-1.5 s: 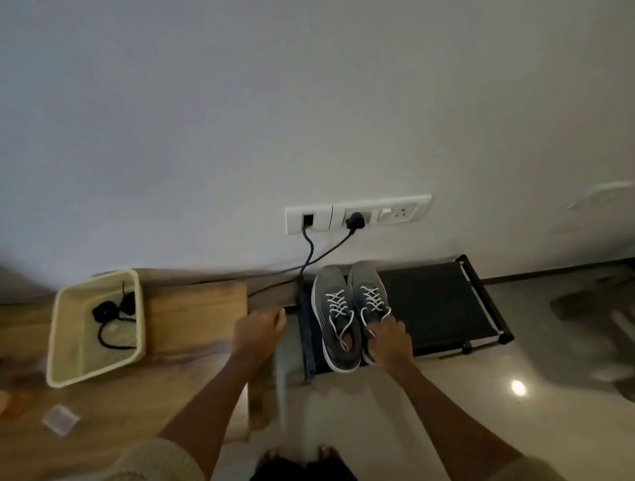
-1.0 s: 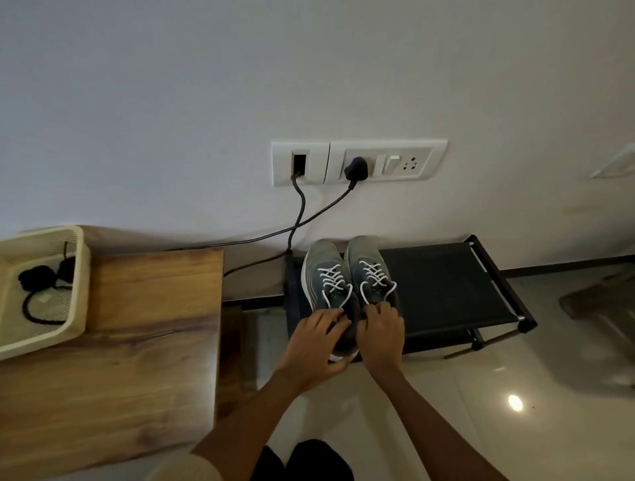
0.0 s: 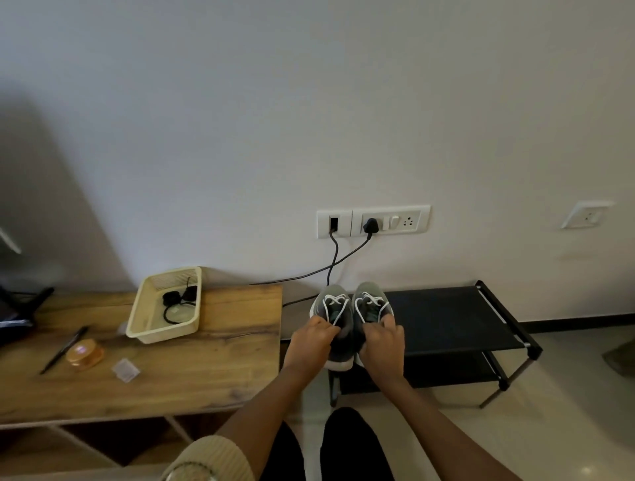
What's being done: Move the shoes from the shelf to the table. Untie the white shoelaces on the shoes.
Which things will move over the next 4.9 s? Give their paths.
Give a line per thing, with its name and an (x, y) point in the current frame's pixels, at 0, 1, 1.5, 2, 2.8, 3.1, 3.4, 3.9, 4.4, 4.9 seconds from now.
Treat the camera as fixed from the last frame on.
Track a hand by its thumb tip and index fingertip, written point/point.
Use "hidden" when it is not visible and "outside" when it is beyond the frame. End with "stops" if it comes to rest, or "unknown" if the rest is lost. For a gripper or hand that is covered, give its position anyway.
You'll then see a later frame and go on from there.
grey sneaker: (334, 322) (200, 375) (201, 378) (205, 371) stops
grey sneaker: (372, 319) (253, 351) (254, 351) (254, 356) stops
white shoelace: (373, 303) (247, 335) (247, 338) (247, 337) (249, 333) (248, 332) (245, 332) (250, 332) stops
left hand: (323, 358)/(332, 348) (216, 446)/(219, 426) (226, 409)/(222, 381) (232, 361)/(239, 351) (235, 341)/(228, 342) (227, 328)/(229, 350) (174, 310)/(186, 324) (240, 331)/(240, 327) (251, 338)/(251, 336) (248, 341)/(249, 332)
right hand: (370, 345)/(365, 349) (245, 414)/(248, 405) (254, 400)/(244, 388) (263, 348)/(257, 332) (259, 343)/(269, 343) (265, 330)/(265, 330) (273, 308)/(274, 307) (272, 322)/(273, 320) (256, 337)/(265, 333) (256, 337)/(264, 330)

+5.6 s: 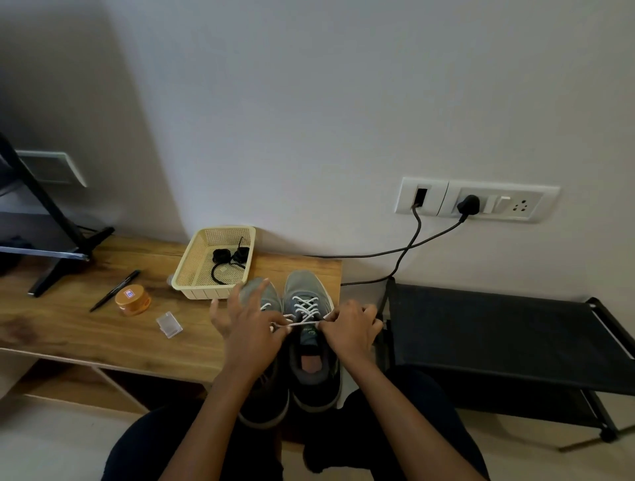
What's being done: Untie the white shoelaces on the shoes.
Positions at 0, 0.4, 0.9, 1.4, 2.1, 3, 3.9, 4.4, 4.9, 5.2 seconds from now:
left hand: (291, 326)/(289, 326) (314, 321)/(311, 321) (301, 333)/(301, 336) (299, 334)/(299, 336) (296, 336)/(295, 339) (297, 324)/(289, 323) (289, 322)/(283, 331) (286, 322)/(280, 334) (306, 319)/(302, 304) (310, 317)/(308, 306)
right hand: (323, 317)/(327, 318) (317, 318)/(322, 319) (311, 319)/(321, 323) (309, 321)/(318, 325) (312, 319)/(315, 320) (303, 316)/(300, 310) (300, 335)/(300, 328) (364, 293)/(359, 298) (331, 294)/(335, 294) (324, 298)/(329, 296)

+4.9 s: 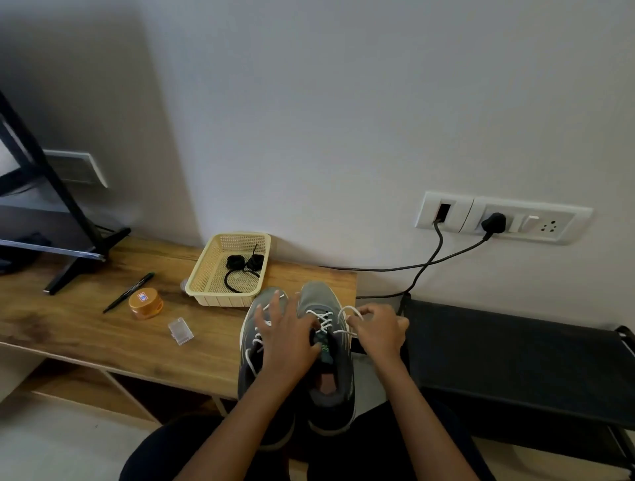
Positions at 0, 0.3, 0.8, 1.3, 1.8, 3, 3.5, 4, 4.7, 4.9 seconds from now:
white shoelace: (323, 321) (330, 321) (329, 322) (320, 319) (324, 321) (324, 321) (317, 321) (312, 317) (316, 319) (311, 317)
left hand: (322, 335)/(319, 319) (326, 332)/(324, 321) (325, 328)/(325, 324) (313, 318)/(318, 305) (317, 316)/(318, 314) (326, 335)/(317, 337) (285, 301)/(283, 304) (314, 331)/(301, 336) (304, 330)/(295, 329) (300, 328)/(293, 326)
right hand: (349, 310)/(353, 310) (342, 314)/(347, 312) (330, 334)/(336, 323) (329, 335)/(336, 333) (331, 332)/(338, 331) (332, 331)/(340, 337) (327, 332)/(337, 339) (317, 326)/(314, 319) (329, 317)/(328, 303) (313, 330)/(311, 324)

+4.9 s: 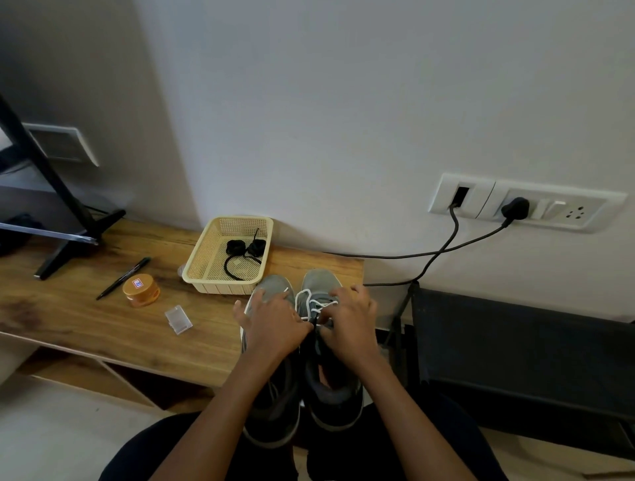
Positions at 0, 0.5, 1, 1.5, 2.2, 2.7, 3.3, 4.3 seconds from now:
white shoelace: (316, 307) (323, 309) (316, 309) (328, 309) (322, 305) (325, 309) (327, 305) (329, 304)
left hand: (305, 319)/(298, 317) (307, 322)/(297, 325) (310, 321)/(301, 328) (314, 316)/(305, 313) (321, 323)/(312, 321) (312, 319)/(301, 322) (324, 316)/(326, 305) (327, 312)/(331, 300)
right hand: (319, 321)/(316, 314) (353, 299)/(355, 283) (328, 317)/(328, 314) (357, 305)/(353, 307) (326, 318)/(322, 316) (369, 294)/(364, 299) (328, 322)/(335, 309) (333, 317)/(340, 310)

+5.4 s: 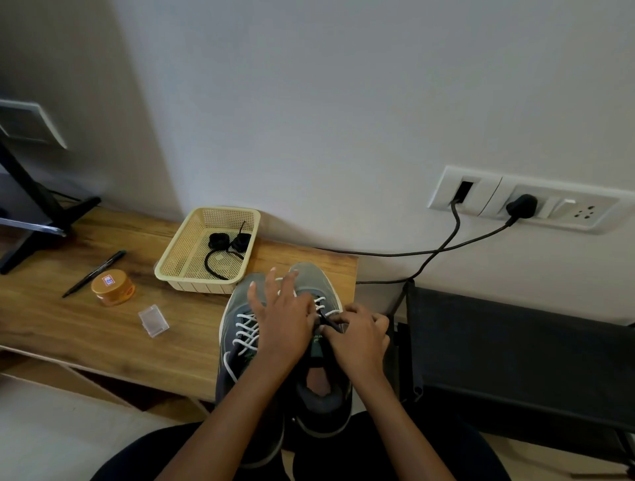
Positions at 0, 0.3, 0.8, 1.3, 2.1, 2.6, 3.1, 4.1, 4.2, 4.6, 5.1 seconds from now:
white shoelace: (319, 305) (308, 303) (319, 305) (317, 306) (307, 306) (299, 304) (314, 305) (300, 308) (300, 307) (311, 303) (304, 303)
left hand: (316, 305)/(314, 304) (266, 274)/(268, 275) (319, 312)/(320, 301) (316, 316)/(312, 312) (283, 288)/(280, 287) (304, 318)/(293, 317) (296, 317)/(286, 321) (298, 309)/(277, 304) stops
right hand: (323, 320)/(326, 315) (323, 320)/(329, 313) (321, 321)/(325, 315) (325, 319)/(332, 306) (319, 319)/(318, 302) (307, 307)/(302, 302) (336, 290)/(335, 281) (307, 313)/(304, 304) (307, 311)/(305, 305) (362, 281)/(355, 282) (320, 294)/(317, 293)

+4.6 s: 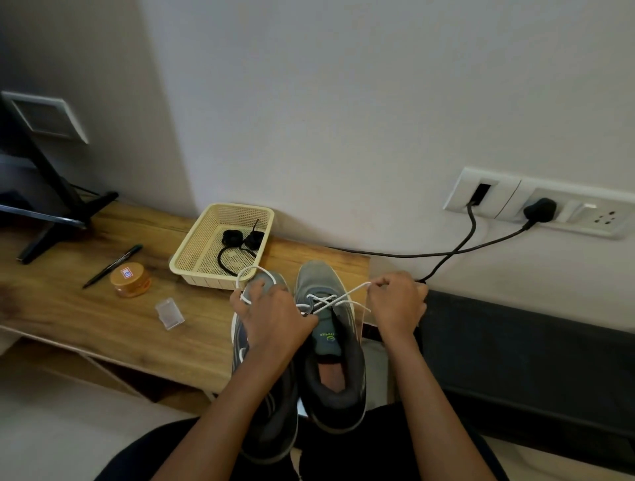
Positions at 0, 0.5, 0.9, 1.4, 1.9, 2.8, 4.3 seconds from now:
left hand: (311, 312)/(290, 309) (310, 310)/(289, 304) (319, 307)/(305, 300) (325, 306)/(328, 290) (309, 283)/(300, 277) (285, 269)/(286, 264) (323, 289)/(326, 285)
right hand: (377, 281)/(370, 282) (335, 293)/(331, 292) (359, 288)/(355, 292) (333, 306)/(340, 314) (337, 311)/(348, 318) (334, 312)/(346, 321) (330, 313)/(338, 321)

